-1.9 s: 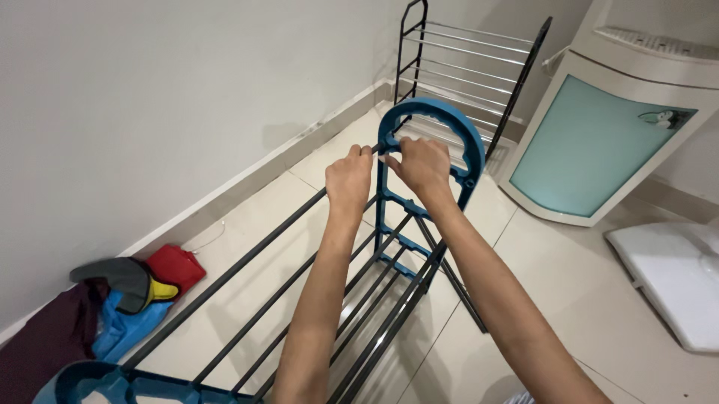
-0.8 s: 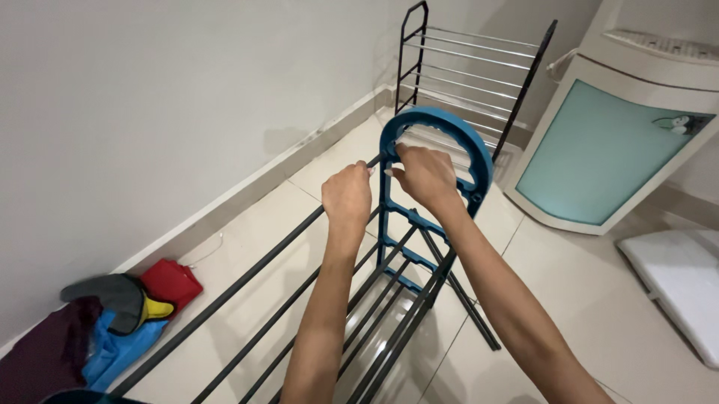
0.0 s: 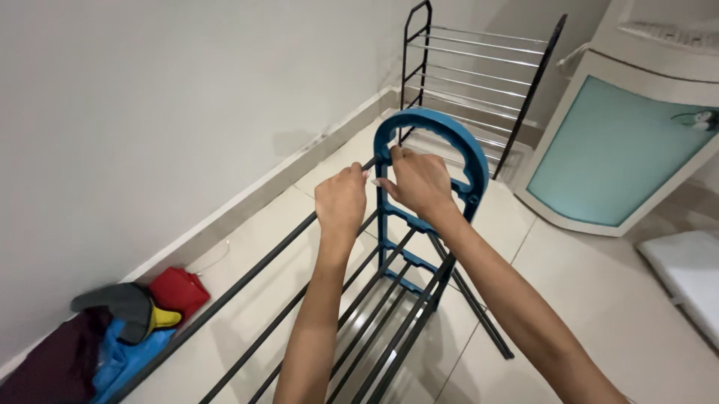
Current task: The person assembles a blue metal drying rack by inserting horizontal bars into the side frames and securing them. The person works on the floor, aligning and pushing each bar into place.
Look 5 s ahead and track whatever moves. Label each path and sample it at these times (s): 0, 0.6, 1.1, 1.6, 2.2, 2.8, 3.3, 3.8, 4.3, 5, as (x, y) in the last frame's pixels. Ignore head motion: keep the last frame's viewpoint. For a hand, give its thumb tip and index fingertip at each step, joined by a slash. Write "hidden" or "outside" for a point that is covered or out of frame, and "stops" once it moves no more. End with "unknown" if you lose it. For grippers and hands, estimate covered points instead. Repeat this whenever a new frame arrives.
blue drying rack with dark bars: (354, 303) (292, 324) (279, 331) (287, 308) (340, 251) (340, 254) (312, 256) (296, 261) stops
left hand: (366, 172)/(357, 178) (355, 196)/(356, 175) (340, 278)/(339, 283) (343, 269)/(337, 280) (320, 264)/(310, 259) (320, 267)/(311, 267) (299, 273)/(285, 269) (399, 265)/(392, 241) (474, 273)/(474, 250) (469, 284)/(466, 263)
right hand: (378, 182)/(398, 158) (381, 185)/(394, 158) (351, 267)/(352, 252) (344, 264)/(363, 268) (359, 239)/(379, 245) (362, 273)/(366, 249) (342, 267)/(339, 243) (419, 272)/(416, 249) (494, 277)/(495, 254) (489, 283)/(491, 265)

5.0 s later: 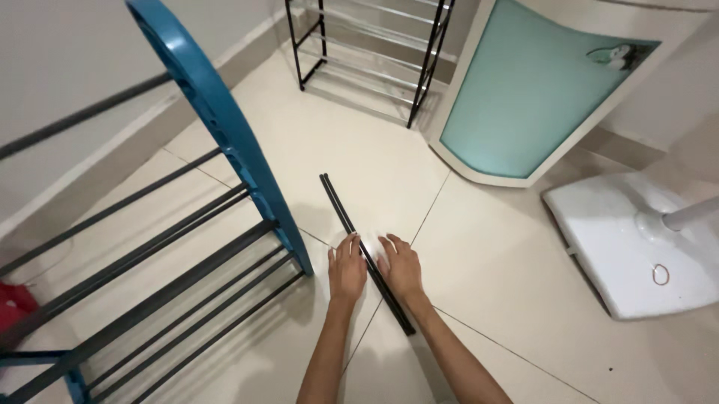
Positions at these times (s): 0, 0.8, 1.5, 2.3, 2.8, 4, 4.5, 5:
blue drying rack with dark bars: (146, 241) (146, 241) (146, 241) (146, 241) (146, 241) (185, 256) (214, 271) (214, 287)
dark gray metal rod: (368, 254) (375, 247) (364, 226) (242, 230) (184, 227) (208, 241) (223, 234) (193, 152)
left hand: (361, 259)/(357, 237) (370, 259)/(367, 245) (366, 249)/(364, 243) (230, 281)/(232, 268) (176, 274)/(177, 259) (154, 274)/(154, 271) (195, 271)/(197, 276) (196, 281)/(204, 284)
right hand: (380, 258)/(381, 238) (377, 257)/(383, 249) (361, 255)/(360, 250) (249, 279)/(248, 263) (195, 265)/(193, 251) (124, 269)/(114, 255) (90, 259)/(98, 252) (38, 240)/(69, 225)

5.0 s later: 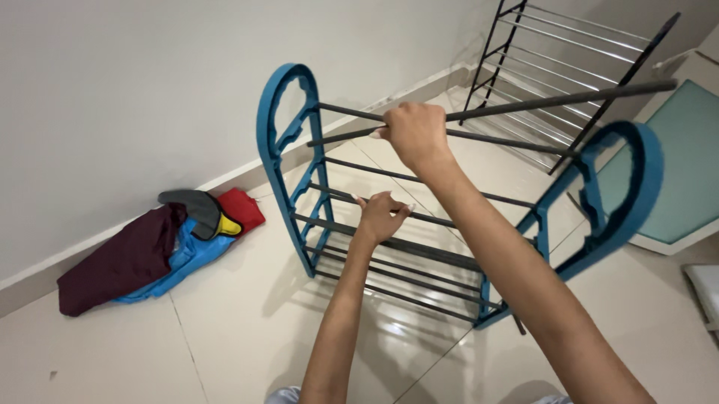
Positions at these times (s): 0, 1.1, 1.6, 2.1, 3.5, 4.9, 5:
blue drying rack with dark bars: (416, 217) (419, 240) (415, 240) (412, 236) stops
dark gray metal rod: (466, 114) (496, 156) (486, 176) (486, 169) (469, 183) (473, 180) (474, 178)
left hand: (411, 206)/(408, 213) (385, 189)/(387, 187) (313, 137)/(309, 105) (318, 142)/(313, 116) (330, 131)/(314, 118) (325, 127)/(311, 115) (324, 129)/(312, 116)
right hand: (378, 135)/(396, 132) (404, 144)/(409, 138) (393, 149)/(394, 145) (393, 144)/(393, 140) (379, 145)/(386, 151) stops

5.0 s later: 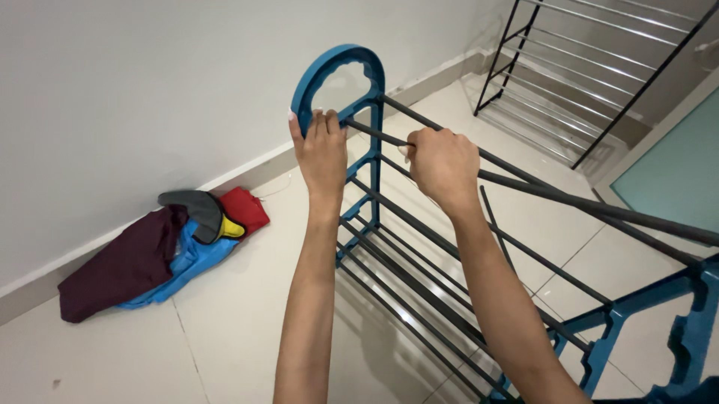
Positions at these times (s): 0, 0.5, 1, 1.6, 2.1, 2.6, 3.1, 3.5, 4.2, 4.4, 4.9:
blue drying rack with dark bars: (438, 245) (436, 241) (469, 258) (468, 265) (449, 265) (440, 247) (447, 228) (444, 221) (434, 223) (421, 221) (412, 215)
dark gray metal rod: (517, 185) (509, 186) (502, 185) (509, 183) (504, 187) (517, 182) (498, 147) (457, 132) (439, 144) (416, 142) (394, 151)
left hand: (345, 129)/(332, 115) (344, 131)/(332, 114) (349, 129)/(336, 114) (350, 129)/(334, 115) (348, 128)/(332, 114) (348, 131)/(354, 119) (393, 130)/(386, 131) (376, 124)/(370, 124) (408, 152)/(423, 139) (393, 151)/(409, 134) (434, 142)/(425, 128)
right hand: (407, 148)/(411, 153) (397, 146)/(404, 154) (366, 129)/(373, 137) (368, 132)/(378, 135) (369, 136)/(382, 143) (392, 145)/(402, 146) (402, 145)/(418, 146) (448, 137)/(482, 130) (454, 163)/(460, 135) (479, 163)/(504, 129) (539, 159)/(563, 118)

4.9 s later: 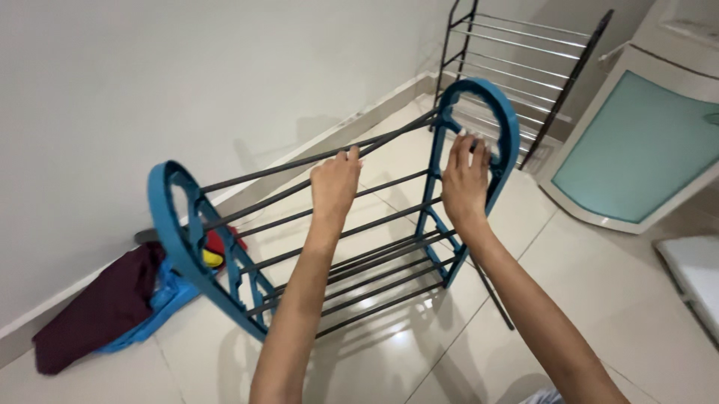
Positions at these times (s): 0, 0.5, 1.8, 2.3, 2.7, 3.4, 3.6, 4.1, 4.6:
blue drying rack with dark bars: (348, 233) (322, 266) (366, 266) (360, 275) (366, 270) (370, 264) (374, 265) (367, 265) (333, 271)
dark gray metal rod: (326, 177) (326, 203) (329, 202) (328, 205) (332, 207) (337, 209) (338, 210) (329, 217) (337, 233)
left hand: (361, 165)/(351, 154) (372, 157)/(371, 154) (376, 135)/(371, 141) (386, 126)/(379, 134) (416, 117)/(408, 98) (419, 110)/(419, 94) (415, 115)/(419, 98) (410, 125)/(416, 123) (424, 148)/(423, 145)
right hand: (454, 171)/(464, 134) (445, 172)/(450, 134) (454, 140)/(431, 127) (451, 146)/(436, 134) (465, 98)/(467, 85) (459, 82)/(464, 95) (458, 81)/(464, 93) (461, 77)/(468, 86) (462, 79)/(470, 88)

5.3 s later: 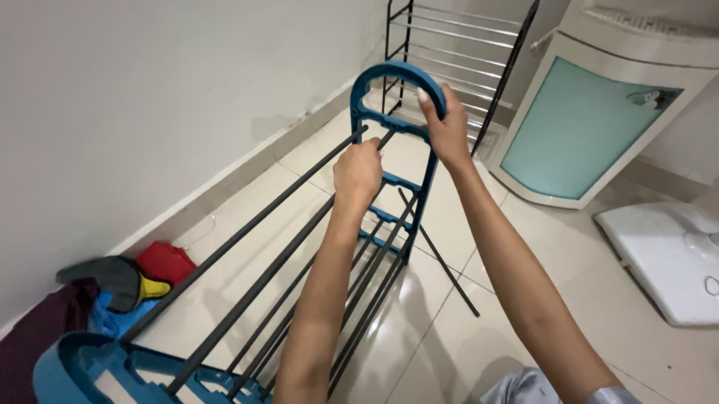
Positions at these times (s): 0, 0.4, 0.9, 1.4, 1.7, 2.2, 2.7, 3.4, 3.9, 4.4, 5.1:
left hand: (379, 152)/(377, 154) (372, 152)/(374, 150) (371, 154)/(371, 152) (371, 153)/(369, 149) (383, 167)/(386, 147) (400, 214)/(396, 215) (400, 216)/(395, 216) (396, 214)/(393, 219) (393, 221)/(395, 221) (398, 214)/(398, 219) (399, 207)/(400, 213)
right hand: (418, 95)/(420, 91) (409, 130)/(408, 122) (406, 133)/(404, 126) (403, 136)/(399, 130) (404, 136)/(402, 134) (417, 188)/(412, 182) (415, 189)/(410, 186) (414, 189)/(415, 191) (414, 189)/(416, 191) (412, 189)/(412, 191) (407, 194)/(408, 194)

